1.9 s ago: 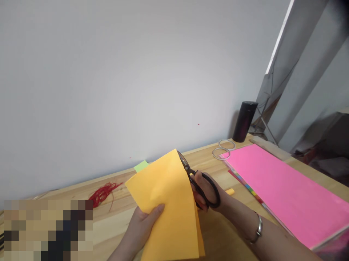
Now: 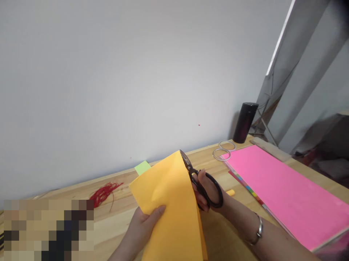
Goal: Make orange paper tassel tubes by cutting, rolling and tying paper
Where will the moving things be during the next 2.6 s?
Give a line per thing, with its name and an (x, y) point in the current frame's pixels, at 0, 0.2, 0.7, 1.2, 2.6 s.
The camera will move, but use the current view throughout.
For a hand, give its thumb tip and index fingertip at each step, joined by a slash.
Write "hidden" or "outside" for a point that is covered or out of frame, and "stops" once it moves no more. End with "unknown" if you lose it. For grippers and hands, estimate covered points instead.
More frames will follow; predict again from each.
black scissors: (195, 176) (195, 176) (216, 157) (257, 173) (261, 175)
orange paper sheet: (170, 207) (170, 207) (157, 195) (129, 179) (131, 178)
orange paper sheet: (204, 244) (205, 244) (194, 212) (163, 176) (165, 177)
orange paper strip: hidden hidden (190, 183) (190, 183) (205, 168)
left hand: (167, 204)/(166, 200) (167, 204)/(166, 199) (157, 196)/(157, 190) (134, 188)/(131, 178) (136, 187)/(132, 178)
right hand: (201, 169)/(193, 191) (200, 169)/(195, 191) (208, 159)/(221, 164) (256, 171)/(263, 174) (217, 164)/(213, 160)

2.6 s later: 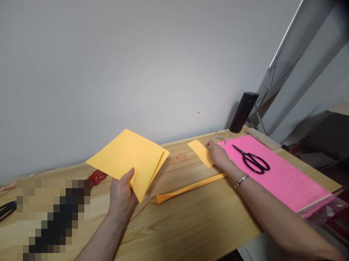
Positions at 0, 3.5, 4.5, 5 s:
orange paper sheet: (130, 159) hidden (164, 171) (135, 163)
orange paper sheet: (162, 159) hidden (177, 184) (231, 139)
orange paper strip: (201, 153) (212, 154) stops
right hand: (212, 150)/(208, 146) outside (179, 159)/(179, 157) (241, 136)/(242, 141)

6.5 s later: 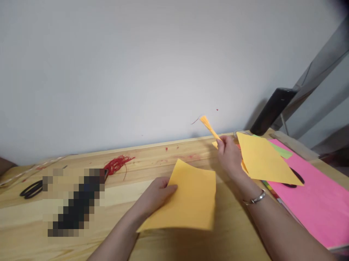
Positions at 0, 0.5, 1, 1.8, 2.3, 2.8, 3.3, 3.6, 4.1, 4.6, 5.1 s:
orange paper sheet: (187, 198) (191, 208) (191, 208) (192, 210) (187, 171) (184, 171) (182, 174) stops
orange paper tassel tube with red string: (220, 141) (202, 159) (205, 166) (203, 167) (199, 173) (200, 187) (202, 189) (202, 190) (203, 192) stops
left hand: (178, 185)/(184, 190) (167, 168)/(164, 154) (145, 176)/(150, 175) (184, 256)/(184, 241) (174, 183)/(175, 183) (171, 194)/(178, 191) (168, 193)/(176, 194) (168, 198)/(175, 198) (170, 208)/(169, 200) (167, 202)/(168, 202) (167, 199)/(170, 203)
right hand: (217, 142)/(215, 141) (196, 160)/(191, 159) (197, 165)/(196, 169) (194, 166)/(194, 169) (192, 175)/(190, 177) (195, 185)/(193, 188) (200, 190)/(200, 191) (200, 190)/(200, 193) (200, 192)/(200, 194) stops

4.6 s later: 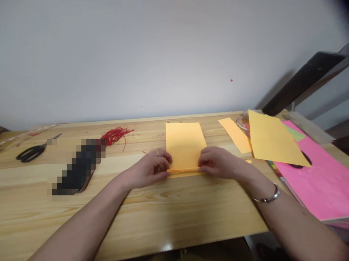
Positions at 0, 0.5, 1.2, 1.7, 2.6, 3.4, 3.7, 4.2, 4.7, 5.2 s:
left hand: (167, 173)/(168, 173) (168, 171)/(170, 174) (167, 172)/(168, 176) (168, 173)/(168, 177) (168, 173)/(174, 172) (176, 174)/(179, 178) (173, 176)/(183, 179) (173, 181)/(177, 185) (179, 177)/(180, 182) (183, 177)/(179, 182)
right hand: (202, 167)/(202, 169) (202, 166)/(201, 170) (201, 166)/(200, 170) (201, 167)/(202, 172) (201, 167)/(202, 171) (201, 166)/(202, 171) (207, 168)/(208, 175) (205, 172)/(208, 179) stops

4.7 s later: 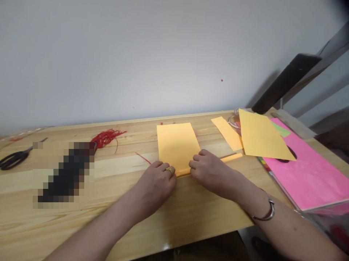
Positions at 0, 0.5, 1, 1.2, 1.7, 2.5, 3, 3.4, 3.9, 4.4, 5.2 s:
left hand: (172, 178)/(174, 182) (177, 177)/(173, 182) (174, 175)/(173, 182) (173, 175)/(173, 181) (174, 171)/(173, 179) (171, 178)/(174, 176) (170, 174)/(173, 176) (168, 172)/(173, 172) (169, 171)/(173, 172) (168, 169)/(172, 171) (169, 167)/(172, 169)
right hand: (200, 173)/(201, 180) (200, 173)/(201, 180) (200, 170)/(202, 178) (195, 172)/(201, 177) (195, 169)/(200, 175) (196, 168)/(200, 175) (193, 167)/(196, 171) (192, 166)/(193, 170) (192, 164)/(192, 169) (191, 164)/(191, 168) (188, 170)/(188, 167)

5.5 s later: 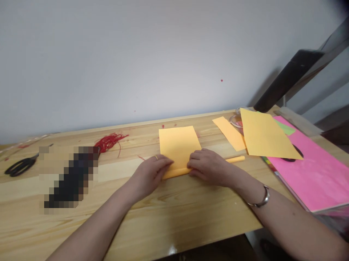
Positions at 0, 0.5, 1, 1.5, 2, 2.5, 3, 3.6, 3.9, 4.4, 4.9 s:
left hand: (166, 164)/(173, 163) (172, 176)/(174, 173) (171, 174)/(173, 174) (170, 175)/(173, 173) (171, 176)/(173, 173) (166, 176)/(172, 174) (164, 176)/(170, 176) stops

